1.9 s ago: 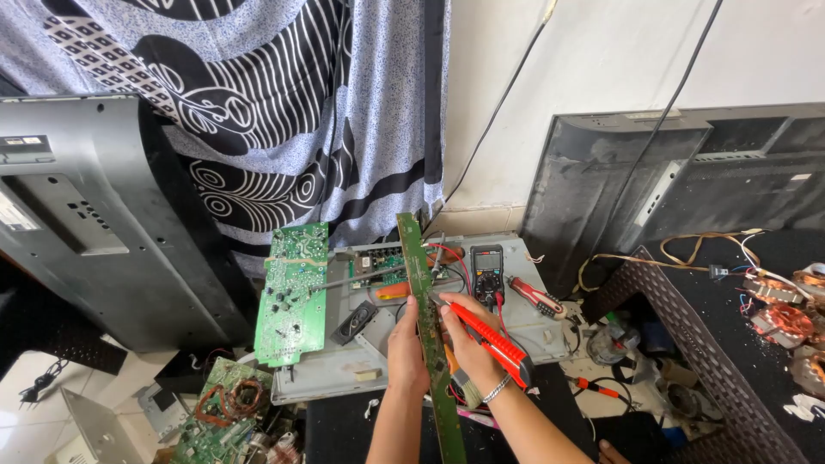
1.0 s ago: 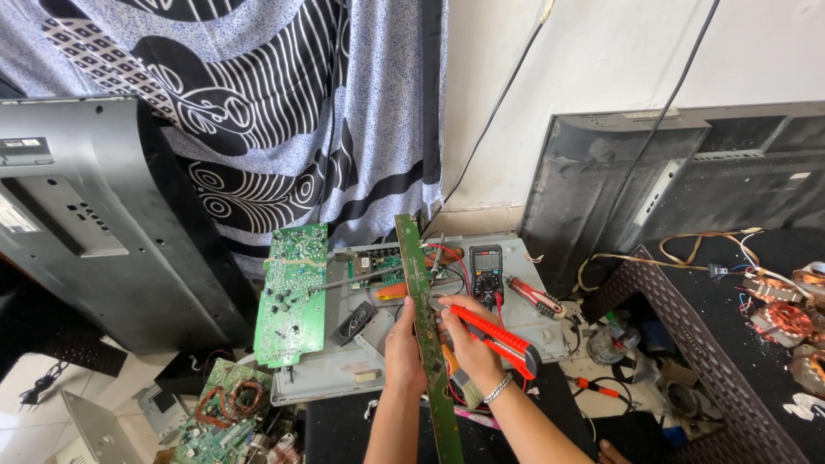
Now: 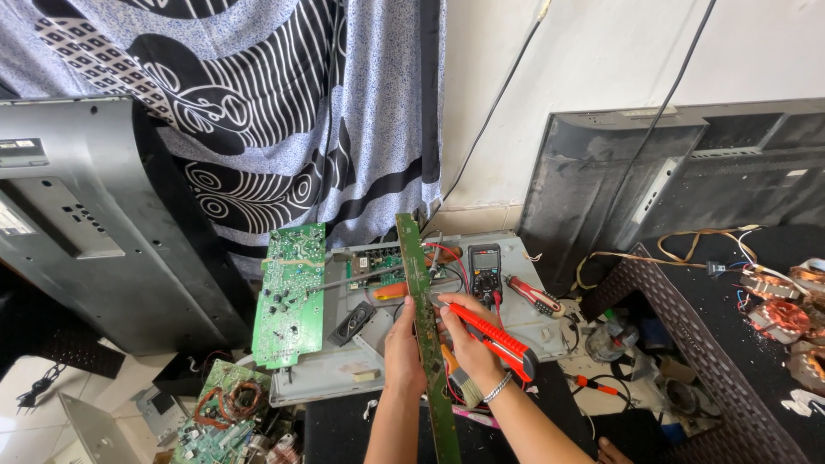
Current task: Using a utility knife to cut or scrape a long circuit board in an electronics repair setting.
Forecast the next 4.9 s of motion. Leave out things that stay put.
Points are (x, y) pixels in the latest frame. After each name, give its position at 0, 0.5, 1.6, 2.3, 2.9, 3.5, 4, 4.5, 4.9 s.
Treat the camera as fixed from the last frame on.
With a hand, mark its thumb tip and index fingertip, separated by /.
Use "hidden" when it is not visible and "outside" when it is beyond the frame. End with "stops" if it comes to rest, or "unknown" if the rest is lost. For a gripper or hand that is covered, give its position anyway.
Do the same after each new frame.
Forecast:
left hand: (409, 297)/(435, 303) (408, 298)/(439, 308) (406, 298)/(434, 303) (405, 297)/(435, 305) (406, 297)/(434, 303) (407, 297)/(431, 300) (403, 297)/(436, 310) (404, 296)/(436, 310) (405, 296)/(409, 307)

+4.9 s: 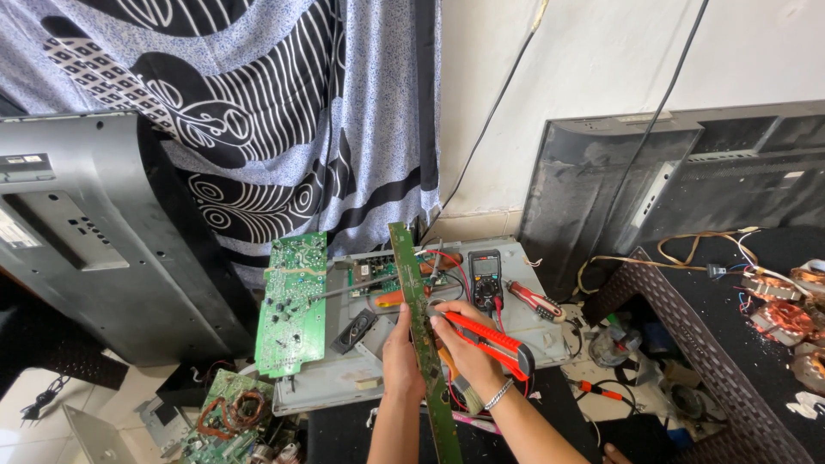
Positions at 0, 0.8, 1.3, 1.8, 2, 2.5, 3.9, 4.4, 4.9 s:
long narrow green circuit board: (427, 351) (429, 351) (428, 351) (431, 350) (429, 349) (432, 351) (431, 353) (429, 353) (405, 348)
red utility knife: (489, 340) (496, 336) (499, 339) (507, 346) (504, 346) (508, 341) (502, 347) (497, 350) (502, 356)
left hand: (405, 303)/(410, 314) (407, 304)/(433, 309) (406, 305)/(438, 318) (406, 301)/(432, 308) (406, 304)/(431, 306) (406, 303)/(417, 310) (405, 304)/(432, 310) (403, 303)/(430, 307) (354, 313)/(394, 296)
right hand: (435, 319)/(436, 312) (444, 312)/(442, 311) (449, 313)/(449, 311) (449, 317)/(447, 311) (446, 319)/(444, 313) (448, 317)/(445, 313) (442, 324)/(437, 321) (438, 326)/(433, 324) (453, 317)/(454, 310)

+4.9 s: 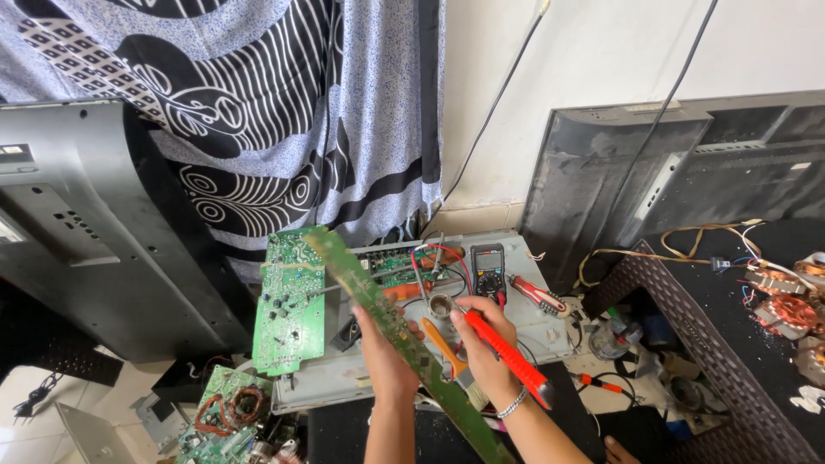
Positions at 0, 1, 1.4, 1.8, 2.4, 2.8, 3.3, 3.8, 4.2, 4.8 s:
long narrow green circuit board: (406, 345) (410, 351) (413, 349) (384, 346) (430, 311) (446, 298) (434, 284) stops
red utility knife: (505, 353) (445, 345) (463, 353) (494, 327) (494, 339) (507, 325) (452, 349) (448, 364) stops
left hand: (354, 310)/(395, 292) (387, 306)/(415, 309) (391, 301)/(421, 318) (278, 350)/(309, 322) (385, 301)/(409, 296) (392, 306)/(403, 307) (390, 303)/(404, 291) (398, 300)/(433, 310) stops
right hand: (455, 314)/(456, 306) (452, 321)/(441, 311) (447, 314)/(443, 301) (479, 298)/(492, 274) (493, 288)/(499, 297) (524, 278)/(520, 285) (447, 319)/(447, 319) (439, 323)/(439, 318) stops

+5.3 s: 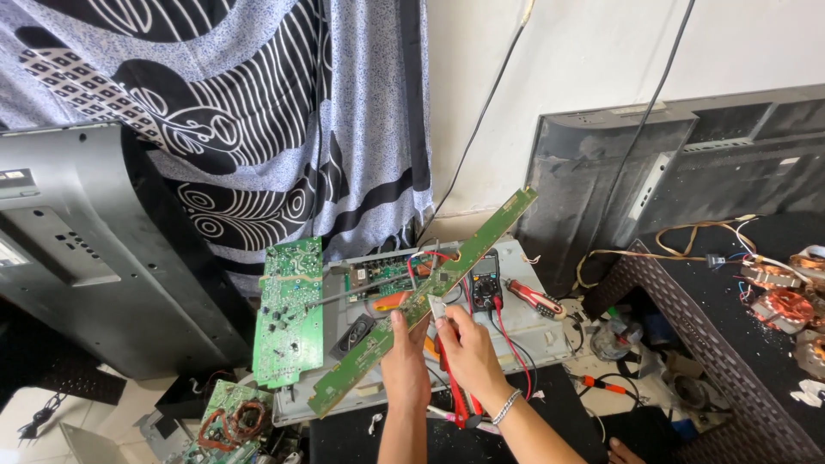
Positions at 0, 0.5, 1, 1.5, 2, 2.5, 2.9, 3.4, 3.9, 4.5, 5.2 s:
red utility knife: (450, 362) (452, 362) (449, 364) (445, 368) (440, 372) (439, 371) (443, 371) (443, 373) (439, 377) (444, 369) (452, 371)
right hand: (439, 322)/(441, 328) (437, 321)/(441, 334) (436, 324)/(439, 336) (433, 328)/(437, 341) (430, 330)/(433, 342) (425, 333)/(427, 342) (432, 331)/(433, 340) (425, 335)/(431, 347) (424, 336)/(426, 348) (433, 326)/(437, 341) (440, 327)/(447, 342)

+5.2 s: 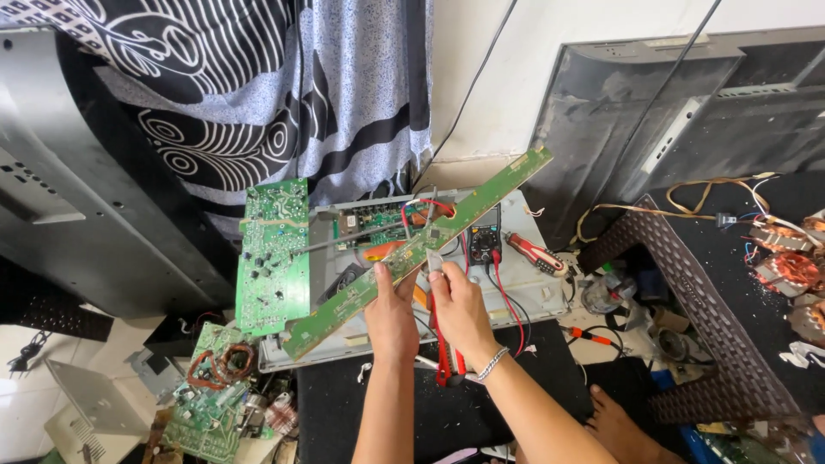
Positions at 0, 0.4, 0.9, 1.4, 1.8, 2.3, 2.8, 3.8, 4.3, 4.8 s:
red utility knife: (443, 321) (445, 318) (437, 324) (439, 311) (428, 322) (433, 315) (434, 313) (424, 330) (429, 328) (431, 329)
left hand: (377, 261)/(420, 268) (373, 262)/(414, 268) (380, 261)/(420, 272) (380, 264)/(401, 250) (379, 264)/(409, 286) (370, 268)/(396, 252) (365, 268)/(408, 268) (371, 270)/(391, 257) (368, 267)/(407, 274) (382, 268)/(403, 258)
right hand: (434, 276)/(440, 292) (433, 273)/(441, 290) (423, 284)/(431, 296) (434, 274)/(445, 288) (420, 285)/(430, 296) (427, 275)/(435, 290) (432, 273)/(440, 288) (413, 287)/(421, 299) (419, 285)/(424, 292) (423, 289)/(425, 294)

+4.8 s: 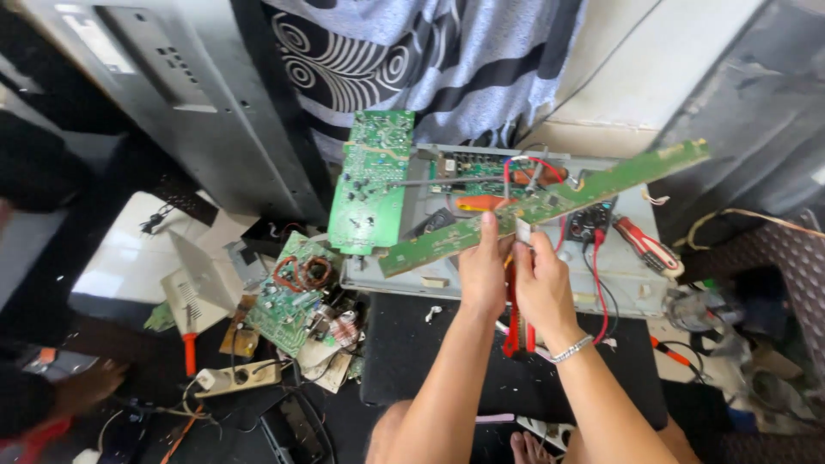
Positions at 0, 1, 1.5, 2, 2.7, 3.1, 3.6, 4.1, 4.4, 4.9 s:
long narrow green circuit board: (541, 206) (541, 200) (531, 199) (531, 202) (516, 215) (519, 214) (541, 208) (547, 207) (548, 204) (541, 207)
red utility knife: (520, 291) (535, 281) (532, 279) (547, 276) (548, 275) (547, 278) (540, 283) (553, 275) (544, 274) (551, 276)
left hand: (490, 213)/(511, 209) (498, 203)/(516, 198) (483, 203)/(503, 195) (485, 203)/(508, 200) (496, 209)/(515, 196) (495, 208)/(515, 196) (500, 207)/(517, 200) (502, 206)/(524, 198) (502, 206)/(533, 224) (498, 205)/(520, 196)
right hand: (521, 248)/(520, 254) (536, 235)/(536, 240) (533, 235)/(537, 239) (554, 229)/(559, 247) (556, 229)/(544, 231) (553, 232)/(557, 251) (544, 237)/(552, 255) (563, 229)/(567, 252) (551, 230)/(559, 253) (562, 228)/(569, 255)

